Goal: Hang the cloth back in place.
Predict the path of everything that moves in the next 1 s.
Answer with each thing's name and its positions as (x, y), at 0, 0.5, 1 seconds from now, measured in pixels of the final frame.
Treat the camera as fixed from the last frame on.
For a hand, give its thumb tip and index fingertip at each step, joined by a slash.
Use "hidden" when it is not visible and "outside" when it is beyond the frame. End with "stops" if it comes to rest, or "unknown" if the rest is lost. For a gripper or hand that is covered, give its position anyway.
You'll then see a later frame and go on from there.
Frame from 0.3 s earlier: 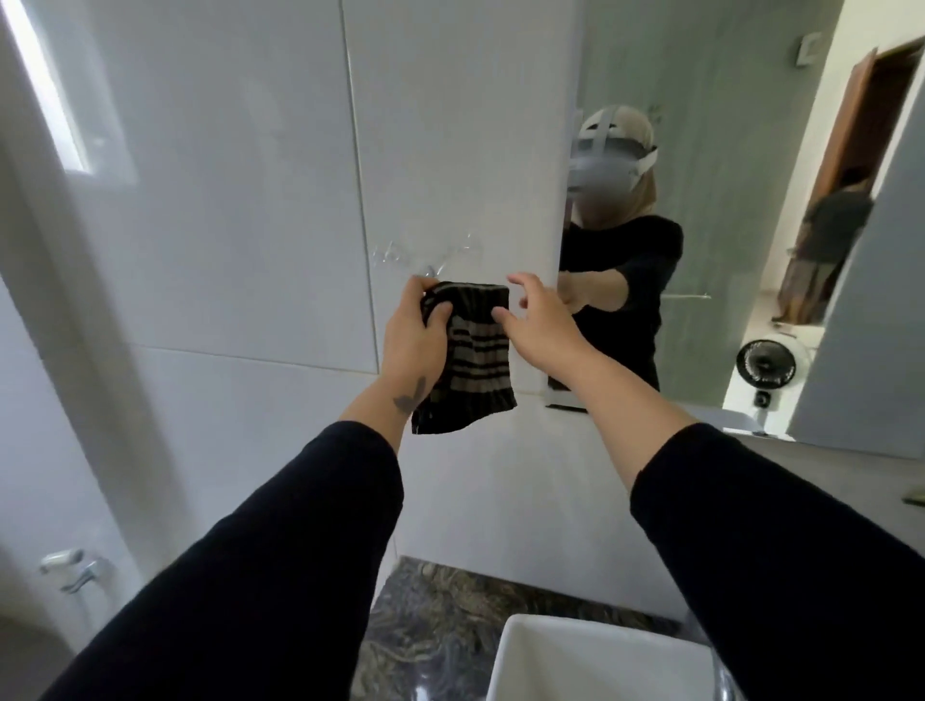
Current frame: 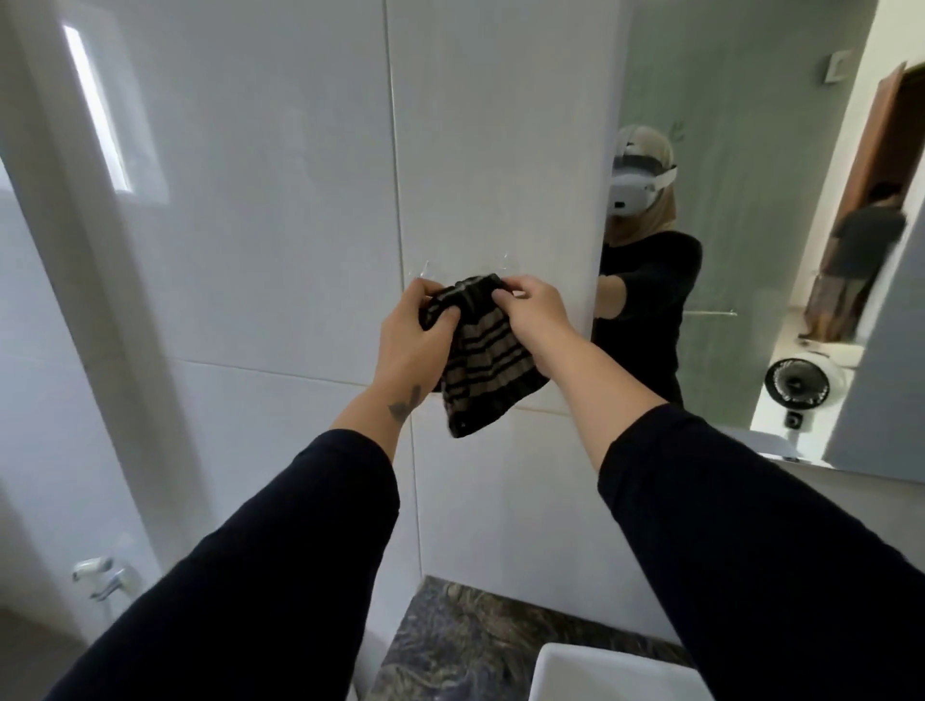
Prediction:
dark striped cloth: (483, 353) (461, 332) (455, 358)
left hand: (450, 305)/(450, 301) (415, 305)/(424, 292) (428, 335)/(448, 310)
right hand: (496, 290)/(491, 282) (473, 268)/(455, 261) (476, 308)/(467, 289)

